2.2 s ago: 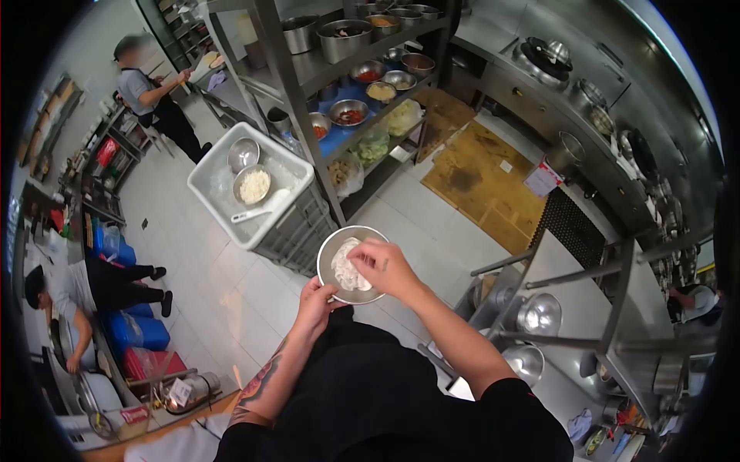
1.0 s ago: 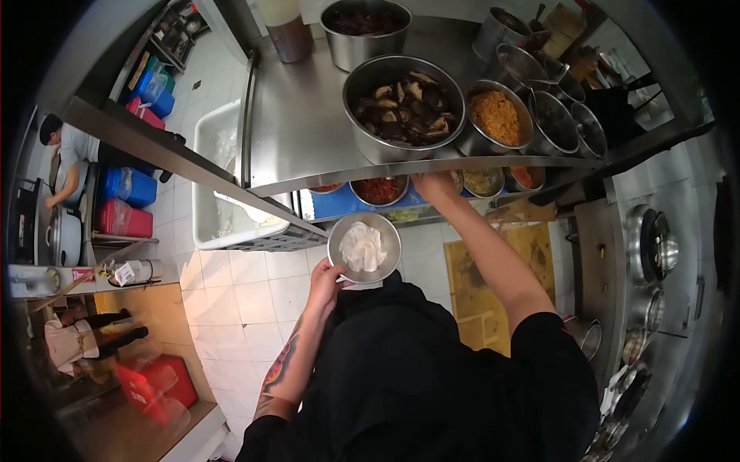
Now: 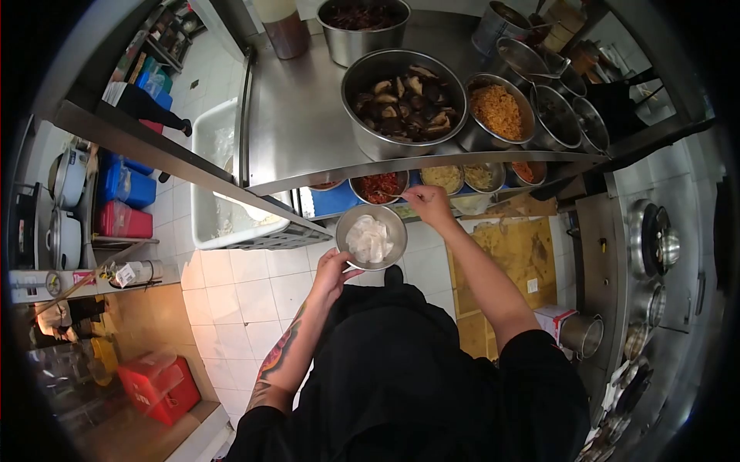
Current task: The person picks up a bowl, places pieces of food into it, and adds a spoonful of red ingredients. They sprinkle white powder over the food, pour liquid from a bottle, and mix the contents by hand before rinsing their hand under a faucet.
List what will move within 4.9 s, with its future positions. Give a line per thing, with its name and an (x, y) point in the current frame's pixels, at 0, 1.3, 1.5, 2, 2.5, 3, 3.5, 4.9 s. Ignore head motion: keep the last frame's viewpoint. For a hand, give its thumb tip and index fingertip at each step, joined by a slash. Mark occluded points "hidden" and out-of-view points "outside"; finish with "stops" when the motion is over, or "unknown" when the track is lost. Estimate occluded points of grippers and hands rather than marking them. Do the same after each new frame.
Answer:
steel mixing bowl: (371, 237) (362, 267) (360, 283) (341, 309) (300, 322) (256, 387) outside outside
pale raw meat pieces: (370, 239) (355, 260) (351, 277) (337, 296) (305, 306) (261, 372) outside outside
metal spoon: (397, 196) (392, 181) (392, 181) (392, 181) (392, 181) hidden hidden hidden
left hand: (351, 253)/(349, 251) (339, 272)/(346, 266) (335, 286)/(341, 281) (318, 308)/(330, 301) (280, 312)/(290, 310) (240, 374)/(252, 375) (226, 458)/(234, 459) outside
right hand: (407, 193)/(408, 192) (362, 269)/(361, 252) (348, 288)/(354, 264) (341, 304)/(342, 286) (305, 312)/(315, 300) (262, 379)/(270, 376) outside outside

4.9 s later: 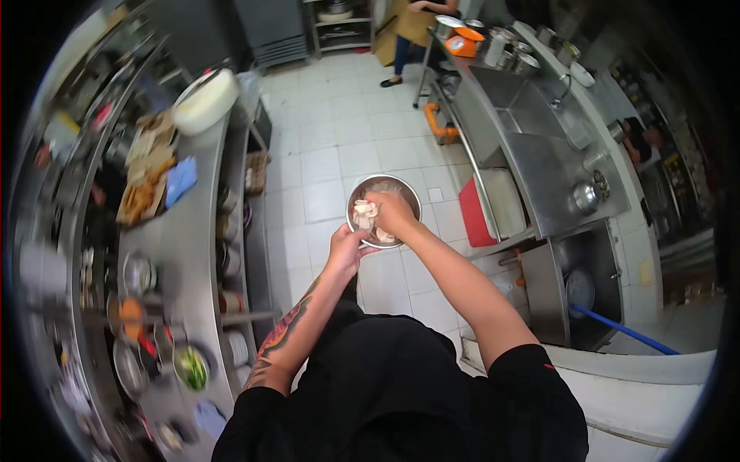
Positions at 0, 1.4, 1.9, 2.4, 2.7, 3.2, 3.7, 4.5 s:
steel mixing bowl: (384, 210) (490, 50) (444, 11) (416, 14) (428, 11) (450, 13) (517, 68) (505, 103)
pale raw meat pieces: (369, 214) (485, 49) (443, 12) (415, 14) (428, 11) (449, 13) (514, 68) (504, 103)
translucent squeeze bottle: (495, 49) (495, 49) (495, 49) (495, 49) (495, 49) (495, 49) (497, 48) (503, 68)
left hand: (367, 231)/(366, 219) (478, 48)/(480, 49) (437, 11)/(437, 11) (407, 14)/(409, 14) (420, 10)/(421, 12) (441, 11)/(442, 13) (503, 41)/(499, 37) (504, 71)/(511, 76)
right hand: (373, 212)/(369, 203) (486, 50)/(487, 47) (448, 3)/(446, 2) (442, 28)/(443, 26) (448, 12)/(451, 13) (460, 6)/(463, 4) (520, 71)/(521, 78) (511, 110)/(511, 115)

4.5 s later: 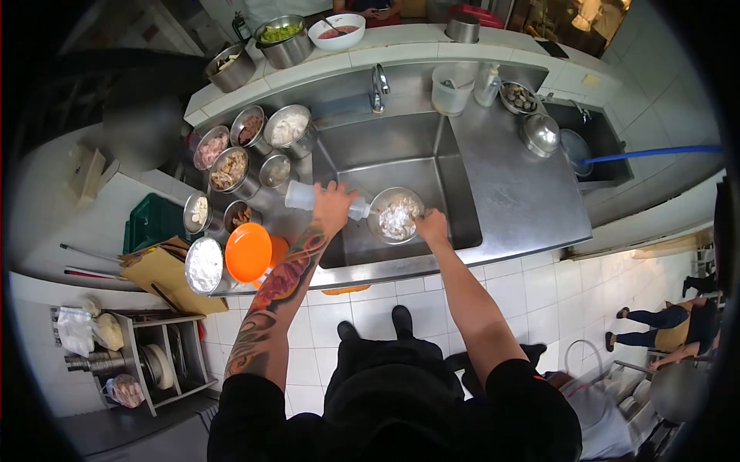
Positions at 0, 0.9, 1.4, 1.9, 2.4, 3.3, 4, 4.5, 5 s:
steel mixing bowl: (397, 216) (381, 210) (369, 224) (352, 234) (338, 242) (317, 260) (293, 283) (282, 279) (285, 282)
pale raw meat pieces: (397, 218) (379, 212) (363, 230) (342, 234) (330, 244) (309, 264) (292, 292) (274, 286) (278, 288)
translucent squeeze bottle: (324, 200) (283, 195) stops
left hand: (341, 205)/(353, 194) (298, 190)/(274, 196) (367, 250)/(359, 223) (350, 261)/(336, 233) (339, 268)/(335, 242) (320, 287)/(309, 260) (294, 309)/(283, 283) (290, 306)/(280, 283) (292, 309)/(287, 286)
right hand: (417, 213)/(423, 214) (404, 208)/(409, 214) (376, 224)/(363, 202) (342, 250)/(336, 214) (343, 242)/(319, 230) (320, 261)/(295, 250) (302, 300)/(287, 298) (285, 292)/(259, 276) (282, 291)/(268, 276)

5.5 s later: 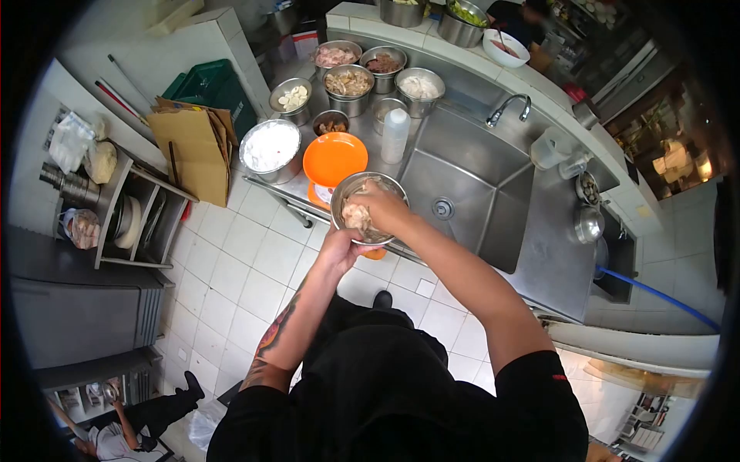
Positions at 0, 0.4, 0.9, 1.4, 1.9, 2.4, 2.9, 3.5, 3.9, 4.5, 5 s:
steel mixing bowl: (369, 209) (368, 199) (361, 200) (363, 204) (352, 200) (321, 210) (237, 184) (214, 191) (218, 199) (228, 171) (263, 145)
pale raw meat pieces: (357, 215) (352, 202) (356, 202) (350, 207) (334, 204) (306, 214) (225, 186) (214, 191) (218, 198) (226, 174) (259, 149)
left hand: (361, 232)/(360, 209) (359, 225)/(356, 198) (356, 226)/(358, 205) (354, 231)/(354, 205) (348, 230)/(344, 203) (316, 239)/(314, 213) (232, 208)/(237, 191) (210, 212)/(213, 197) (212, 220)/(215, 206) (221, 193)/(223, 177) (255, 169)/(262, 148)
right hand: (365, 211)/(350, 202) (363, 194)/(354, 184) (356, 201)/(353, 188) (353, 203)/(346, 198) (346, 191)/(337, 177) (311, 210)/(300, 202) (236, 182)/(230, 180) (271, 148)/(269, 149) (275, 145)/(272, 143) (246, 126)/(247, 120) (260, 163)/(262, 133)

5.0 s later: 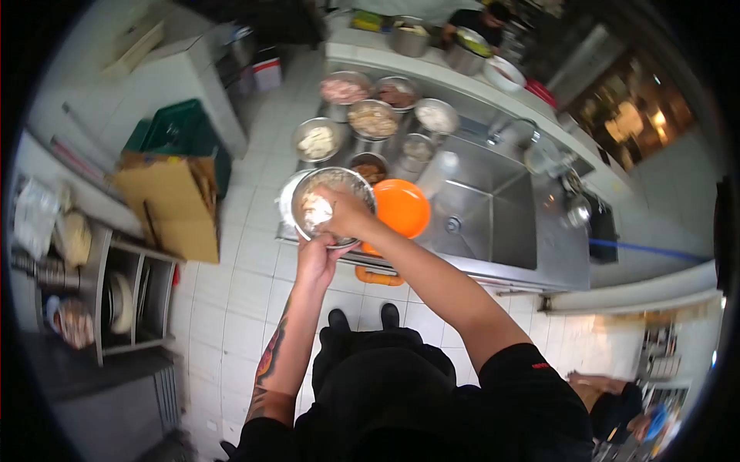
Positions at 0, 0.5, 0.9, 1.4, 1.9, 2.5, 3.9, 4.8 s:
steel mixing bowl: (333, 207) (492, 202) (513, 202) (503, 200) (502, 199) (498, 195) (489, 189) (496, 193)
pale raw meat pieces: (318, 209) (476, 201) (506, 199) (498, 196) (492, 195) (513, 187) (481, 188) (486, 189)
left hand: (335, 236)/(328, 209) (485, 225)/(480, 199) (512, 220)/(506, 201) (500, 216)/(495, 202) (496, 212)/(490, 195) (496, 209)/(487, 193) (488, 203)/(479, 186) (494, 208)/(485, 191)
right hand: (324, 226)/(317, 191) (489, 214)/(482, 184) (510, 210)/(507, 189) (496, 211)/(491, 196) (497, 194)/(491, 185) (510, 168)/(514, 169) (489, 200)/(477, 186) (491, 187)/(483, 183)

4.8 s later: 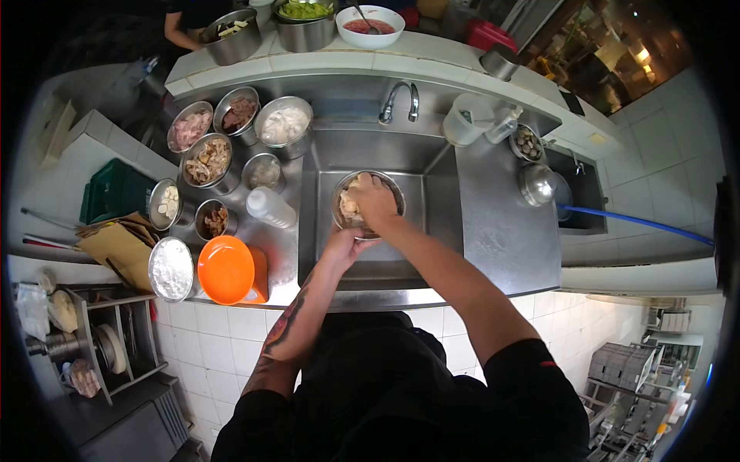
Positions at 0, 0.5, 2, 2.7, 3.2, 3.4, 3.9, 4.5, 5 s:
steel mixing bowl: (369, 204) (365, 203) (366, 193) (363, 206) (341, 238) (341, 240) (339, 243) (335, 235) (332, 238)
pale raw meat pieces: (351, 203) (348, 203) (367, 188) (363, 207) (343, 238) (342, 240) (340, 243) (336, 234) (333, 237)
left hand: (362, 231)/(355, 204) (358, 230)/(349, 201) (359, 213)/(350, 188) (356, 230)/(344, 205) (334, 261)/(325, 240) (332, 264)/(322, 241) (331, 267)/(319, 242) (327, 259)/(318, 236) (323, 263)/(314, 241)
right hand: (356, 200)/(347, 196) (362, 198)/(359, 195) (365, 164)/(358, 144) (393, 146)/(389, 141) (387, 150)/(384, 147) (394, 157)/(391, 160) (400, 158)/(397, 160) (410, 143)/(405, 152) (412, 150)/(411, 163)

